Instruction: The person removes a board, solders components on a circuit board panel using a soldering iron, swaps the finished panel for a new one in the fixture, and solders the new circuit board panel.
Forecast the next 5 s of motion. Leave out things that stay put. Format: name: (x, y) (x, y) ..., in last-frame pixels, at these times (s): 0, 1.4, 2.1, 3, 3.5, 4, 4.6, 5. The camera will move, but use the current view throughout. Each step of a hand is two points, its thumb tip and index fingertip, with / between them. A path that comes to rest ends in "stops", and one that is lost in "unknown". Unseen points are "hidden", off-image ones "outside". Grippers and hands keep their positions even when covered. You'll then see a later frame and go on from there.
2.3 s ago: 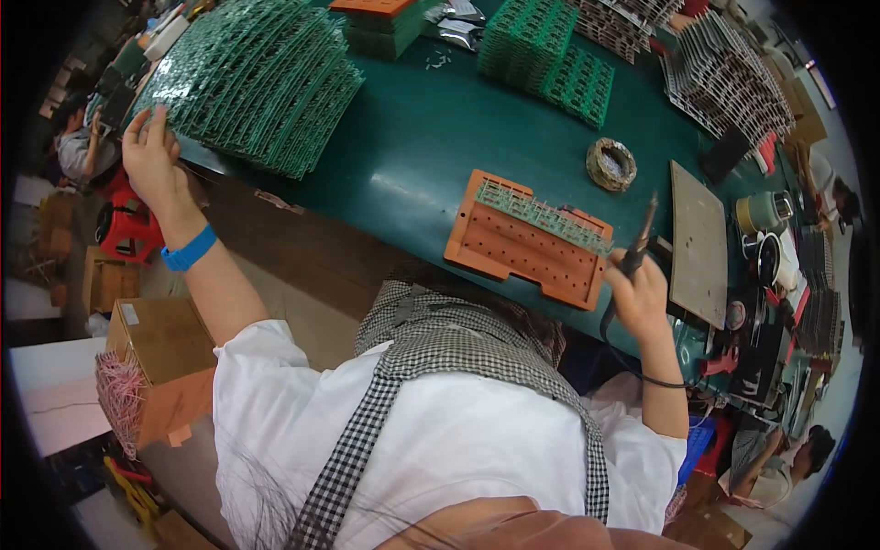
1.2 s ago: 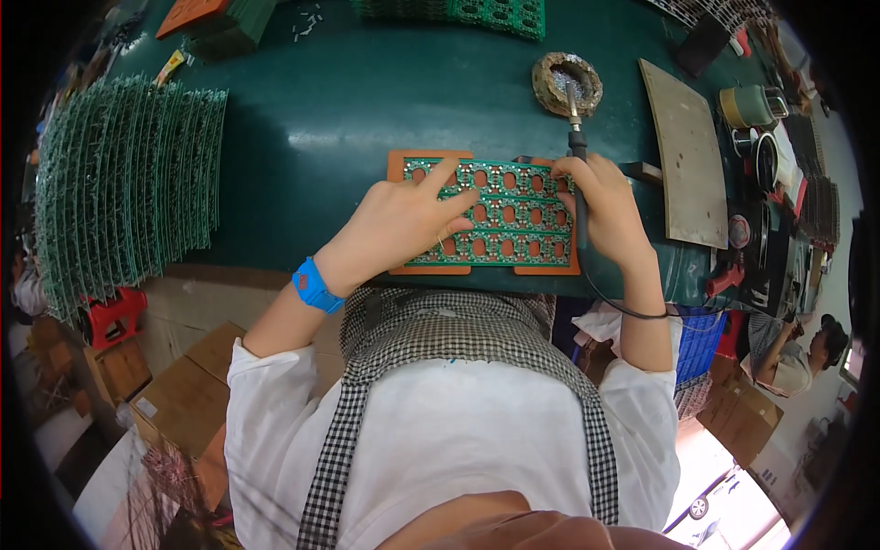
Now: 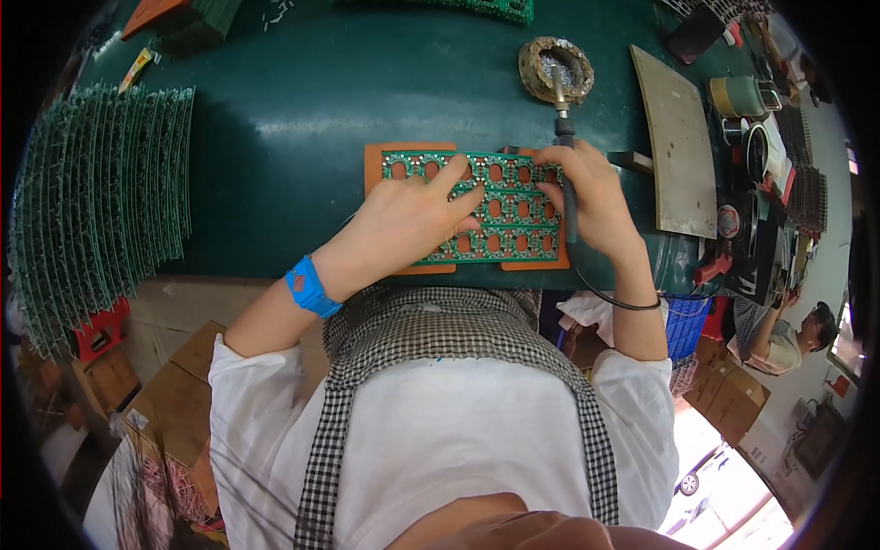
soldering iron: (565, 137) (676, 260) hidden hidden (679, 274) (677, 254) (618, 248) (602, 240)
grey-beige flat board: (679, 142) (679, 142) (530, 203) (532, 185) (674, 175) (672, 160) stops
left hand: (466, 226)/(474, 193) (321, 196)/(329, 176) (332, 189)/(366, 161) (389, 193)/(396, 162) unknown
right hand: (552, 186)/(546, 155) (691, 238)/(701, 256) (658, 265)/(672, 269) (652, 216)/(662, 204) (682, 255)/(699, 266) (663, 266)/(667, 227) (613, 242)/(616, 233) (595, 234)/(598, 225)

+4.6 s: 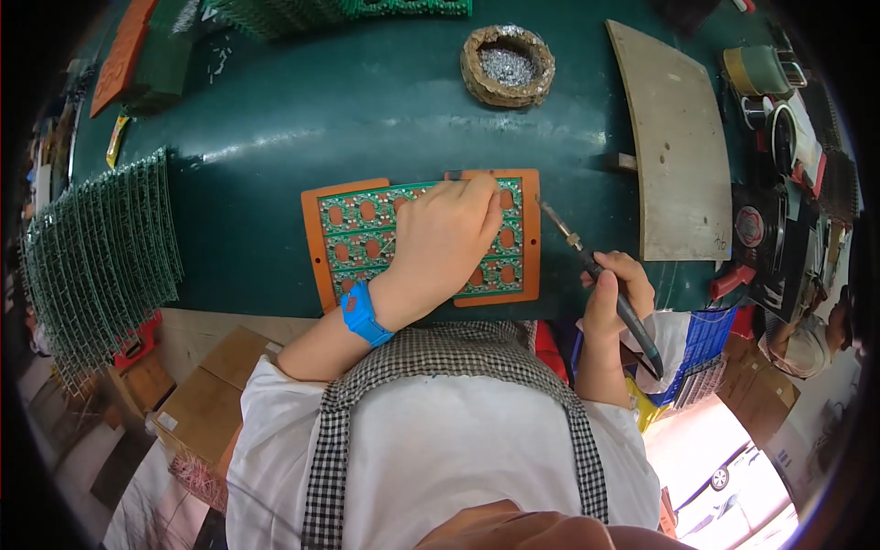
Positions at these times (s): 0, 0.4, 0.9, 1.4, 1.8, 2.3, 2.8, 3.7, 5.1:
soldering iron: (600, 275) (580, 265) (590, 277) (578, 301) (586, 318) (574, 303) (563, 306) (568, 332) (571, 311)
left hand: (494, 202)/(486, 197) (491, 214)/(497, 198) (488, 223)/(496, 205) (494, 252)/(502, 236) (485, 274)/(496, 252) (488, 265)/(502, 234) (488, 256)/(508, 235) (486, 291)/(503, 267) (474, 258)/(480, 247)
right hand: (593, 267)/(597, 257) (573, 257)/(576, 247) (579, 270)/(584, 258) (580, 292)/(579, 287) (594, 309)/(590, 303) (571, 296)/(571, 285) (561, 300)/(564, 288) (574, 328)/(575, 322) (574, 303)/(572, 295)

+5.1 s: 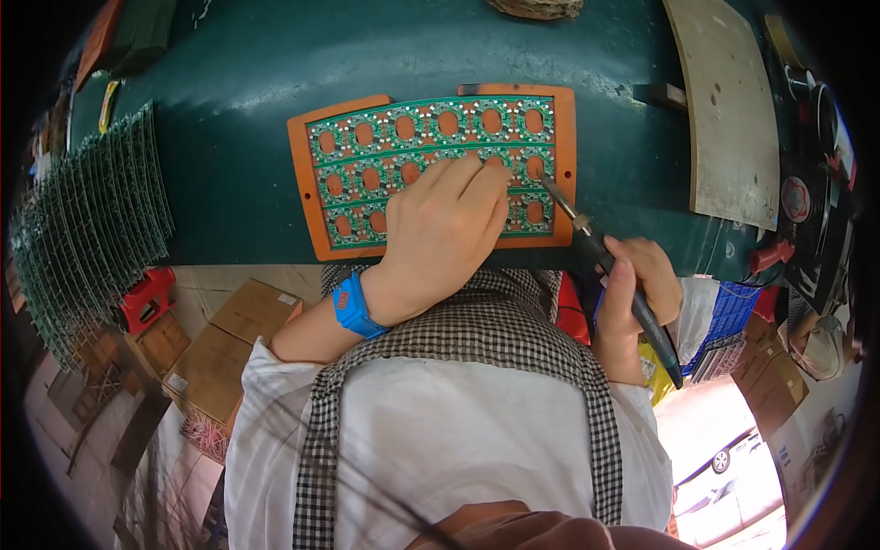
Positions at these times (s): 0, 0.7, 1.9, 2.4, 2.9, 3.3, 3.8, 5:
soldering iron: (608, 263) (606, 217) (610, 219) (582, 205) (588, 249) (589, 269) (568, 297) (567, 262)
left hand: (492, 192)/(499, 178) (496, 144)/(505, 130) (471, 135)/(472, 121) (482, 141)/(482, 129) (483, 187)/(485, 172) (477, 195)/(486, 185) (481, 219)/(492, 209) (465, 192)/(470, 177)
right hand: (611, 253)/(610, 243) (607, 209)/(608, 195) (610, 229)/(619, 209) (584, 197)/(588, 187) (597, 246)/(594, 230) (594, 261)/(593, 247) (577, 293)/(576, 279) (572, 254)/(571, 238)

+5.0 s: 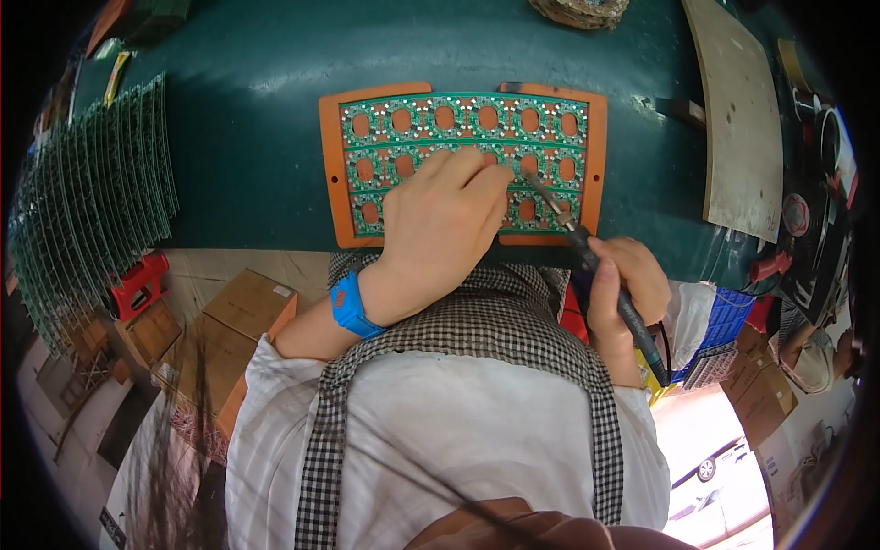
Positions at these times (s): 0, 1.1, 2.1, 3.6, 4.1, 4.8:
soldering iron: (591, 261) (581, 213) (571, 296) (580, 296) (570, 297) (550, 299)
left hand: (496, 187)/(504, 173) (485, 141)/(482, 131) (485, 211)/(479, 208) (473, 215)/(476, 200) (473, 214)/(479, 204) (460, 224)/(466, 215)
right hand: (596, 254)/(596, 239) (585, 208)/(584, 192) (579, 285)/(577, 275) (587, 288)/(583, 275) (577, 290)/(575, 279) (556, 292)/(553, 279)

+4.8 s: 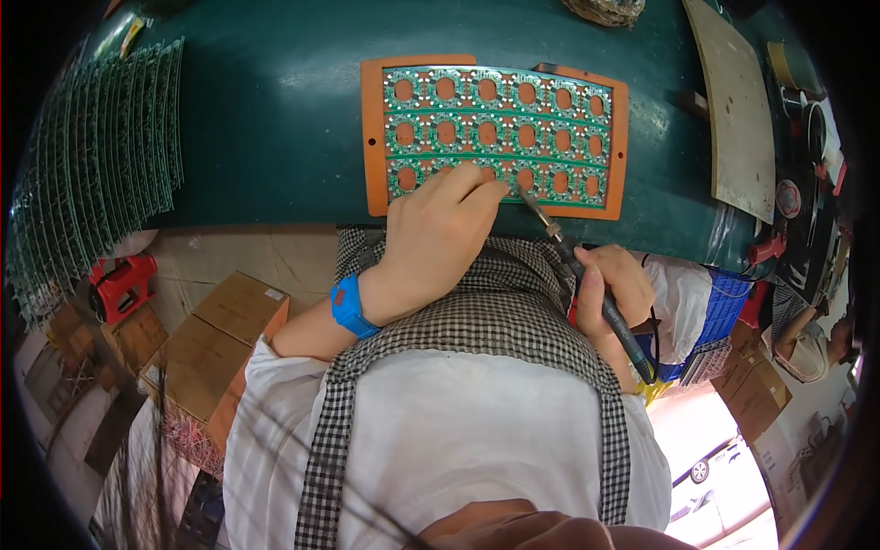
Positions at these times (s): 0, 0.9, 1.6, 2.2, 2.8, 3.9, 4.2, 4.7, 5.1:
soldering iron: (582, 271) (597, 233) (604, 185) (584, 207) (572, 260) (572, 269) (568, 273) (545, 267) (677, 125)
thin solder wire: hidden hidden hidden hidden hidden (454, 182) (455, 176) (435, 160) (356, 86)
left hand: (492, 198)/(499, 188) (491, 157)/(499, 149) (491, 112)/(495, 101) (471, 134)/(476, 120) (478, 189)/(484, 177) (447, 194)/(444, 185) (435, 184)/(437, 175) (423, 172)/(422, 161) (348, 104)/(342, 97)
right hand: (587, 263)/(584, 251) (595, 224)/(593, 213) (608, 177)/(606, 168) (593, 195)/(589, 187) (583, 253)/(580, 245) (583, 264)/(579, 256) (577, 276)/(575, 265) (556, 269)/(555, 255) (657, 131)/(673, 111)

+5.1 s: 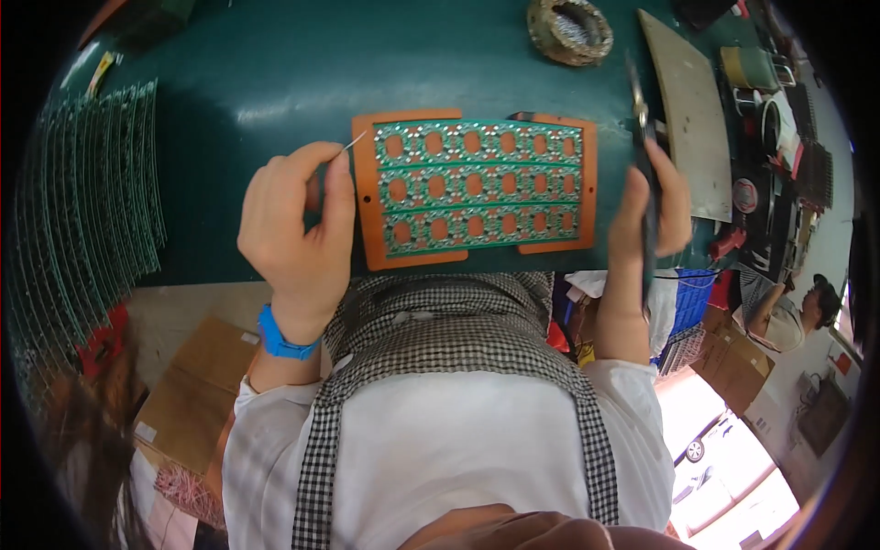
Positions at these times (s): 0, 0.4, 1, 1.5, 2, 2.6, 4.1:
soldering iron: (645, 158) (576, 228) (537, 262) (553, 233) (545, 223) (534, 232) (521, 299)
thin solder wire: (352, 143) (445, 173) (456, 193) (449, 161) hidden hidden hidden
left hand: (344, 160)/(341, 155) (435, 188)/(434, 181) (442, 207)/(449, 193) (432, 172)/(438, 157) (442, 170)/(443, 159) (425, 173)/(431, 158) (425, 232)/(434, 219)
right hand: (627, 165)/(641, 146) (581, 237)/(586, 213) (544, 264)/(541, 243) (559, 235)/(552, 214) (547, 218)/(543, 201) (546, 224)/(537, 209) (527, 290)/(521, 277)

